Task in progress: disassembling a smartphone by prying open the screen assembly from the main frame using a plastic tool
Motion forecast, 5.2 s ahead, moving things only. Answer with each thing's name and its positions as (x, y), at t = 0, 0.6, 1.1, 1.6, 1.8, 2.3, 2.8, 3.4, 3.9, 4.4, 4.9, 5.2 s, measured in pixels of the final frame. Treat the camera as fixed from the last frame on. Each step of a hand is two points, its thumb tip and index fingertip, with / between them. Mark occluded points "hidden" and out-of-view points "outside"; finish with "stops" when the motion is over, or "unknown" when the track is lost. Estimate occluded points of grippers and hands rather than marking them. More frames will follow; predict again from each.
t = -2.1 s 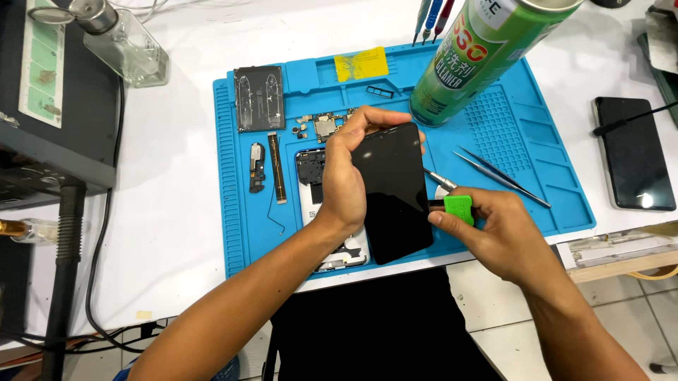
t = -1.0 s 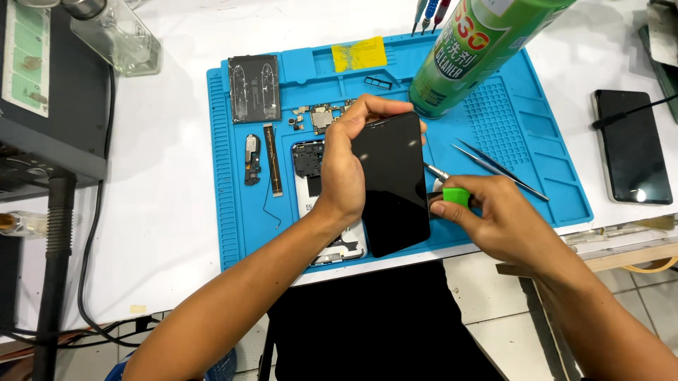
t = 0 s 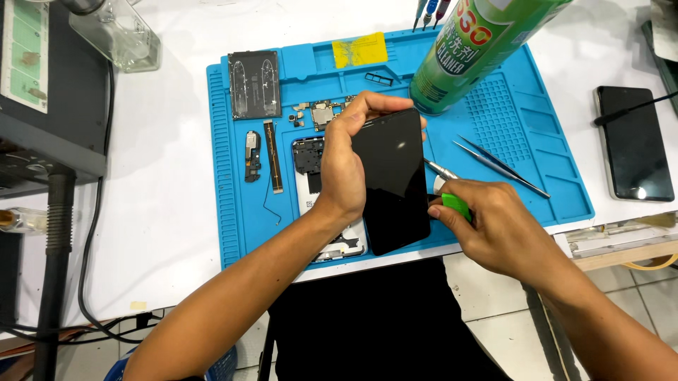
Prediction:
black smartphone screen assembly: (393, 181) (394, 183) (393, 181) (395, 182) (394, 182) (392, 181) (392, 180) (393, 183) (403, 164) (420, 159) (418, 171) (418, 176)
green-handled pry tool: (452, 204) (454, 202) (453, 204) (455, 201) (456, 205) (453, 204) (455, 203) (457, 187) (481, 164) (486, 168) (459, 187) (458, 194)
left hand: (360, 109)/(408, 109) (361, 111)/(409, 111) (358, 110)/(407, 111) (362, 110)/(411, 110) (361, 111)/(411, 110) (355, 113)/(406, 110) (357, 113)/(406, 110) (360, 118)/(409, 115) (353, 105)/(396, 104) (378, 117)/(404, 107) (410, 181)/(397, 133) (410, 185)/(395, 143)
right hand: (430, 208)/(438, 215) (430, 208)/(436, 210) (429, 206)/(439, 217) (428, 208)/(439, 224) (431, 213)/(437, 221) (428, 205)/(443, 226) (428, 203)/(436, 223) (430, 184)/(436, 206) (448, 167)/(453, 166) (457, 157)/(464, 161) (433, 176)/(437, 184) (431, 183)/(438, 190)

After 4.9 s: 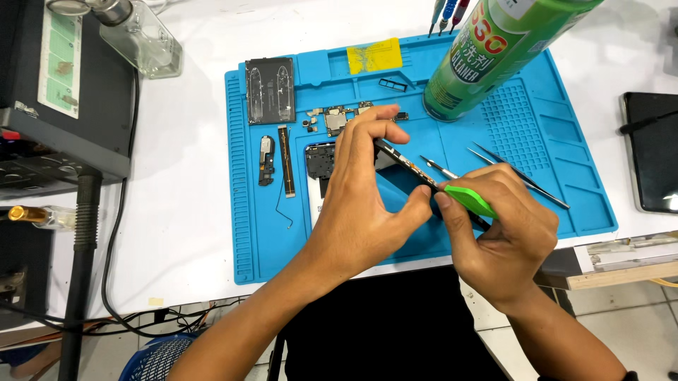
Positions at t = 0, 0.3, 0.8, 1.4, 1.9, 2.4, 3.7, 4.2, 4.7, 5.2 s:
black smartphone screen assembly: (426, 182) (426, 187) (424, 191) (432, 182) (430, 177) (439, 172) (449, 176) (460, 177) stops
green-handled pry tool: (468, 199) (466, 206) (463, 211) (476, 205) (487, 198) (492, 183) (513, 160) (519, 176) (513, 183) (507, 195)
left hand: (418, 192)/(405, 145) (417, 196)/(402, 155) (417, 199)/(400, 158) (426, 191)/(410, 151) (428, 149)/(429, 118) (444, 136)/(451, 105) (459, 141)/(471, 114) (470, 146)/(486, 118) stops
right hand: (441, 187)/(446, 195) (439, 194)/(446, 202) (436, 199)/(443, 204) (446, 192)/(459, 200) (468, 195)/(469, 183) (469, 187)/(479, 195) (478, 169)/(484, 179) (485, 175)/(493, 195) (480, 182)/(493, 202) (476, 195)/(488, 212)

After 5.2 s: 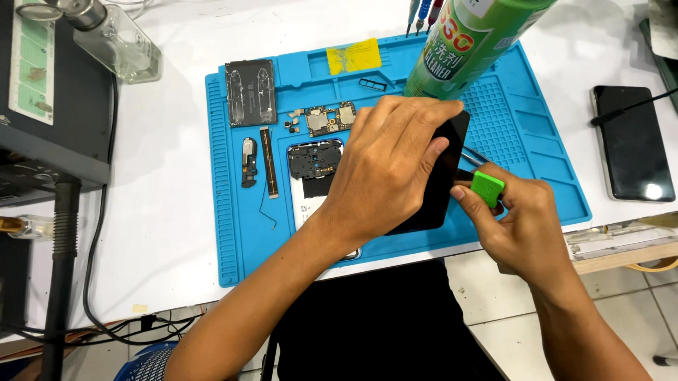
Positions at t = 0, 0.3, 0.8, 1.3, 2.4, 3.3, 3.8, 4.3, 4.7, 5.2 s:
green-handled pry tool: (485, 187) (485, 185) (483, 177) (489, 163) (492, 176) (480, 201) (477, 210) (475, 213) stops
right hand: (455, 189)/(468, 205) (454, 189)/(461, 178) (456, 174)/(465, 186) (460, 155)/(468, 169) (460, 174)/(469, 188) (448, 201)/(468, 224) (447, 211)/(455, 221) (447, 216)/(455, 226) (451, 211)/(453, 216) (449, 211)/(454, 221)

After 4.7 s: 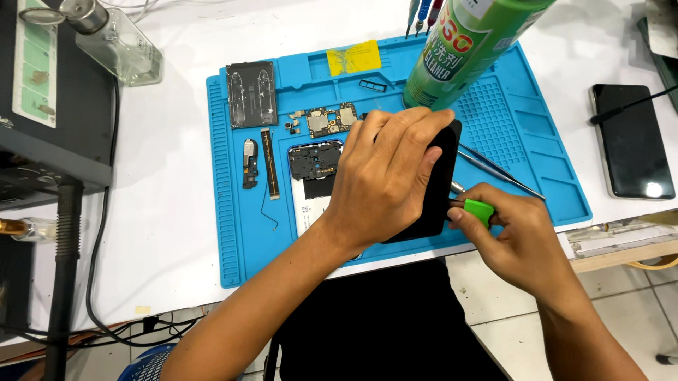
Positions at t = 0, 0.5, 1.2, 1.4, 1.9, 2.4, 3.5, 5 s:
black smartphone screen assembly: (434, 181) (436, 180) (436, 184) (435, 182) (443, 185) (448, 187) (446, 186) (452, 192)
green-handled pry tool: (476, 211) (474, 215) (473, 220) (473, 220) (486, 200) (499, 179) (506, 159) (485, 213)
left hand: (437, 146)/(448, 115) (435, 147)/(448, 115) (435, 148)/(451, 120) (434, 146)/(447, 118) (439, 153)/(456, 122) (444, 155)/(458, 129) (440, 160)/(456, 130) (446, 162)/(463, 133)
right hand: (452, 212)/(454, 217) (450, 211)/(455, 221) (449, 219)/(451, 223) (447, 216)/(450, 221) (457, 191)/(461, 207) (466, 164)/(468, 179) (471, 144)/(472, 157) (454, 209)/(470, 222)

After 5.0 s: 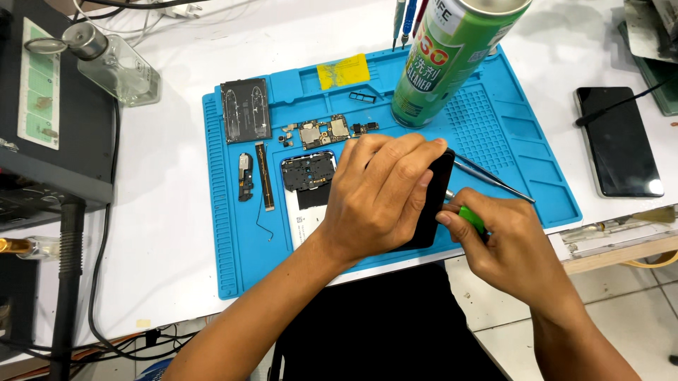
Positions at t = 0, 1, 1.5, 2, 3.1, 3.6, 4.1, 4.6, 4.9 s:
black smartphone screen assembly: (431, 199) (359, 207) (359, 200) (362, 214) stops
green-handled pry tool: (470, 218) (426, 228) (413, 222) (412, 231) (396, 240) (398, 239) (403, 229) (411, 235) (409, 238)
left hand: (424, 171)/(439, 143) (337, 167)/(349, 141) (352, 198)/(341, 151) (360, 223)/(339, 176) (355, 236)/(326, 182) (358, 234)/(327, 181) (348, 219)/(329, 174) (362, 232)/(333, 184) (362, 232)/(332, 180)
right hand: (440, 215)/(457, 227) (394, 223)/(406, 228) (391, 221)/(405, 219) (386, 232)/(399, 231) (376, 242)/(384, 239) (377, 240)/(387, 238) (379, 231)/(395, 231) (387, 240)/(396, 239) (387, 244)/(399, 245)

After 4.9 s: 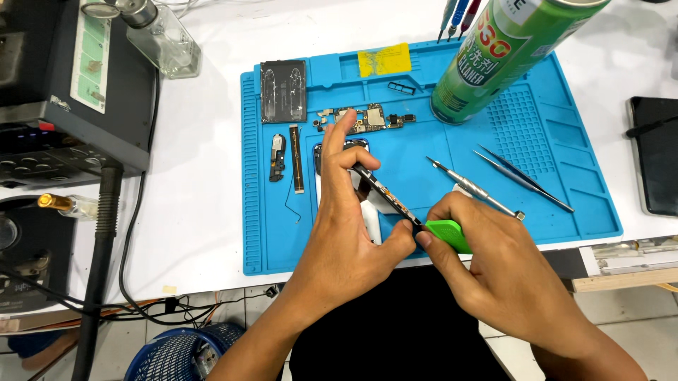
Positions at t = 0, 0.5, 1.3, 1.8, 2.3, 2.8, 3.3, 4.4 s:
black smartphone screen assembly: (400, 208) (397, 216) (401, 211) (418, 194) (421, 190) (437, 186) (435, 191) (434, 196)
green-handled pry tool: (446, 234) (439, 238) (449, 226) (487, 170) (467, 211) (466, 212) (464, 205) (468, 217)
left hand: (403, 222)/(378, 166) (398, 232)/(372, 177) (391, 217)/(362, 179) (384, 211)/(384, 198) (378, 186)/(389, 174) (401, 182)/(411, 176) (406, 190)/(418, 186) (397, 197)/(408, 195)
right hand: (423, 237)/(435, 240) (416, 241)/(434, 250) (422, 229)/(440, 230) (461, 181)/(468, 177) (470, 198)/(466, 195) (466, 195)/(462, 194) (449, 200)/(450, 194) (470, 204)/(464, 205)

